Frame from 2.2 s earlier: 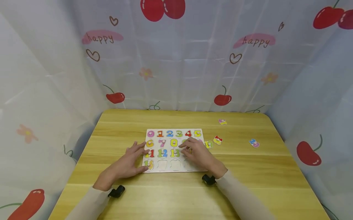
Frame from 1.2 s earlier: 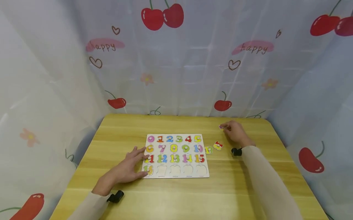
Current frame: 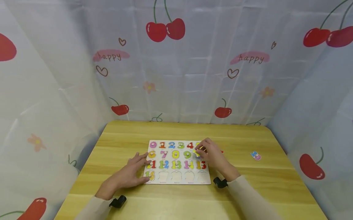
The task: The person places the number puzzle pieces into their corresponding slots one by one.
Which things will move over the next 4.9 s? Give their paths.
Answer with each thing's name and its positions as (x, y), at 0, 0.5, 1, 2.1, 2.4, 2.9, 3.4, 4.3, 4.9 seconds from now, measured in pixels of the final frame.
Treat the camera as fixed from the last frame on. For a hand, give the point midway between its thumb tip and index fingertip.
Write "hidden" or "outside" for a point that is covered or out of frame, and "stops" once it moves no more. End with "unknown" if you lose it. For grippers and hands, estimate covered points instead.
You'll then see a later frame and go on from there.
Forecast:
yellow and pink number 17 puzzle piece: (197, 153) (169, 169) (163, 174) stops
red and yellow number 18 puzzle piece: (219, 151) (219, 151) (219, 151) (219, 151) (219, 151) (218, 151) (217, 151) (190, 162) (176, 175)
right hand: (197, 152) (170, 169) (164, 176) (176, 169) (198, 155) (219, 148) (219, 152) (194, 163) (178, 175)

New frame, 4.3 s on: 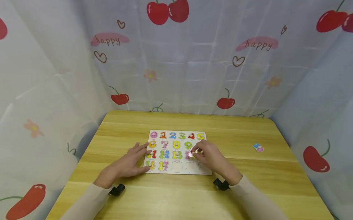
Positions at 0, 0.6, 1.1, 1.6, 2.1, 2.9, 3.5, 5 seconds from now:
red and yellow number 18 puzzle piece: (191, 154) (176, 166) stops
yellow and green number 19 puzzle piece: (212, 148) (212, 148) (212, 148) (212, 148) (211, 148) (211, 148) (208, 149) (190, 166)
right hand: (195, 154) (178, 167) (177, 166) (182, 163) (199, 153) (213, 148) (211, 150) (192, 167)

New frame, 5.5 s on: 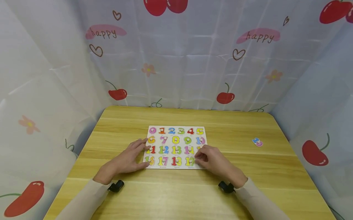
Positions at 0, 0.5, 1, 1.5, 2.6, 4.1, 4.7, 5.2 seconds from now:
blue and pink number 20 puzzle piece: (258, 142) (258, 142) (257, 142) (256, 142) (235, 143) (203, 161) (202, 162) hidden
right hand: (197, 160) (225, 147) (257, 142) (259, 143) (237, 146) (206, 163) (205, 163) unknown

